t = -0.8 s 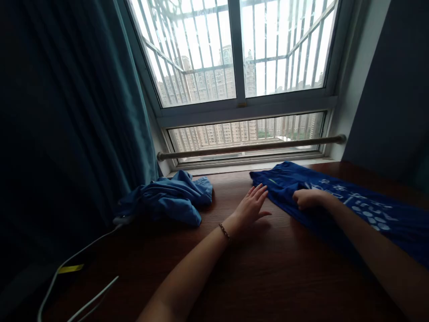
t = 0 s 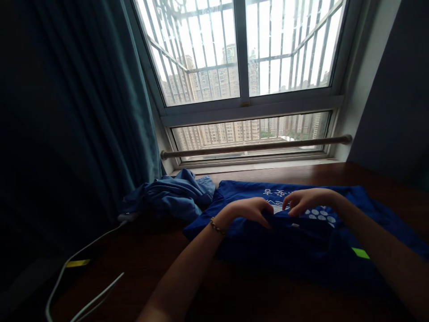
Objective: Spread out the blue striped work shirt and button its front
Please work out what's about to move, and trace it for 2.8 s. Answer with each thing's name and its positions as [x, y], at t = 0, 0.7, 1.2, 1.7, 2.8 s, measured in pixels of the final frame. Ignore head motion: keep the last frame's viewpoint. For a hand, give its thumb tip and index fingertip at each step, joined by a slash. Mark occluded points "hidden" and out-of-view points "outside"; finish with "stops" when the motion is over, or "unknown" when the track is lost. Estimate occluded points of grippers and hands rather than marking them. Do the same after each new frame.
blue work shirt with reflective stripes: [298, 231] [290, 228] [297, 224] [290, 217] [286, 214]
left hand: [272, 229]/[270, 221] [256, 178]/[254, 172] [267, 195]/[270, 173] [244, 168]/[245, 172] [212, 167]/[212, 172]
right hand: [292, 215]/[284, 210] [290, 198]/[280, 176] [307, 167]/[307, 165] [322, 151]/[330, 141] [359, 153]/[359, 156]

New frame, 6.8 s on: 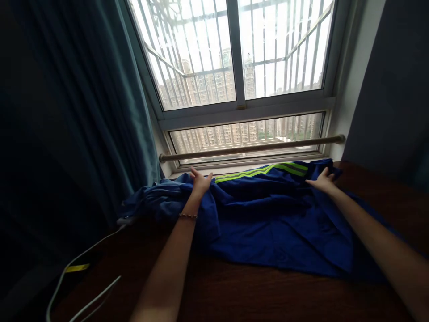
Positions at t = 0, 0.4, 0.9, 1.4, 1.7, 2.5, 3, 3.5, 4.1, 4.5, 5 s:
blue work shirt with reflective stripes: [278, 219] [278, 223] [279, 244] [279, 242] [281, 243] [280, 254] stops
left hand: [211, 173]/[199, 166] [251, 216]/[247, 210] [259, 217]/[245, 221] [246, 204]/[244, 204] [252, 206]/[249, 200] [258, 210]/[253, 202] [254, 186]/[245, 176] [263, 196]/[264, 198] [270, 201]/[273, 201] [267, 199]/[263, 195] [264, 198]/[262, 195]
right hand: [306, 177]/[324, 166] [281, 210]/[278, 198] [289, 213]/[299, 217] [283, 172]/[281, 167] [278, 182]/[277, 180] [292, 230]/[288, 227] [275, 211]/[271, 190] [271, 202]/[272, 199] [274, 190]/[279, 198] [269, 198]/[265, 198] [269, 200]/[267, 200]

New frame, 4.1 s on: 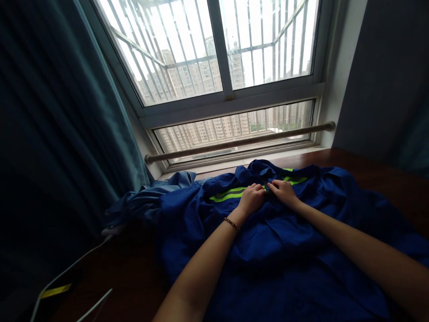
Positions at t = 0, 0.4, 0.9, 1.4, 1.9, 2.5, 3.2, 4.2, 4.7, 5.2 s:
left hand: [265, 195]/[267, 195] [261, 193]/[257, 190] [259, 193]/[257, 190] [258, 193]/[256, 189] [259, 191]/[257, 189] [261, 190]/[259, 190] [263, 188]/[262, 187] [263, 189]/[260, 189] [262, 190]/[262, 188] [263, 195]/[267, 190]
right hand: [268, 183]/[274, 191] [264, 193]/[259, 193] [263, 194]/[262, 194] [263, 195]/[259, 196] [263, 193]/[261, 196] [263, 190]/[264, 191] stops

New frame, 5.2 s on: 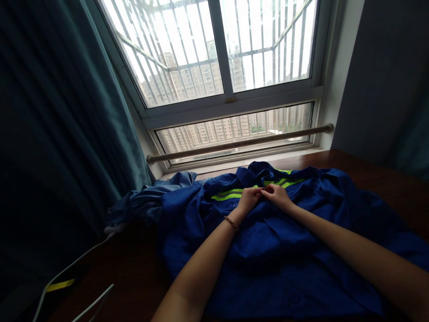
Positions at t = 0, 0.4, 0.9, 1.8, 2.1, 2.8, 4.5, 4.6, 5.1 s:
left hand: [262, 195]/[266, 190] [263, 194]/[267, 193] [243, 182]/[241, 181] [269, 188]/[265, 187] [257, 183]/[257, 183] [258, 184]/[254, 183] [235, 172]/[235, 173] [233, 171]/[232, 171] [278, 194]/[275, 194]
right hand: [262, 191]/[265, 193] [266, 190]/[266, 191] [280, 172]/[282, 175] [276, 167]/[275, 163] [265, 186]/[261, 187] [265, 188]/[259, 188] [289, 159]/[290, 162] [292, 155]/[293, 158] [284, 156]/[285, 157]

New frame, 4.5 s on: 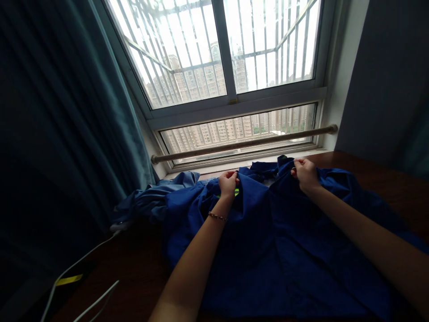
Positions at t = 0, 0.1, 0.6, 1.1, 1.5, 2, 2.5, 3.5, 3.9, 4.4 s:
left hand: [238, 173]/[238, 173] [236, 172]/[235, 171] [280, 194]/[278, 194] [262, 185]/[261, 185] [259, 185]/[260, 185] [262, 183]/[259, 184] [265, 184]/[265, 186] [267, 191]/[268, 191] [267, 190]/[269, 190] [269, 190]/[273, 190]
right hand: [292, 159]/[293, 162] [295, 156]/[296, 158] [286, 156]/[288, 158] [267, 186]/[265, 188] [269, 190]/[262, 188] [266, 187]/[265, 190] [267, 188]/[267, 189] [267, 186]/[267, 190] [267, 185]/[267, 189] [267, 182]/[270, 187]

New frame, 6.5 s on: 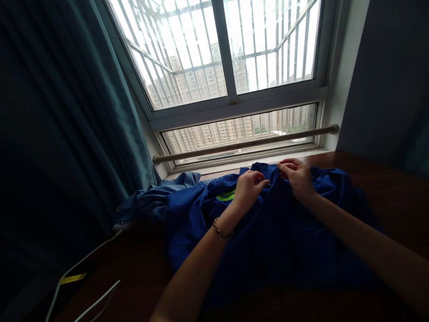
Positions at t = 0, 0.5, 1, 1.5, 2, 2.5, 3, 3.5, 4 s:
left hand: [265, 181]/[263, 179] [276, 202]/[271, 202] [263, 188]/[255, 187] [257, 188]/[254, 187] [259, 189]/[258, 189] [256, 195]/[258, 191] [257, 197]/[257, 193] [232, 186]/[236, 185] [269, 186]/[259, 195]
right hand: [278, 164]/[281, 164] [279, 161]/[283, 162] [265, 179]/[263, 178] [262, 192]/[255, 195] [261, 192]/[259, 194] [262, 192]/[258, 186] [260, 193]/[259, 195] [272, 173]/[274, 174] [274, 169]/[276, 170]

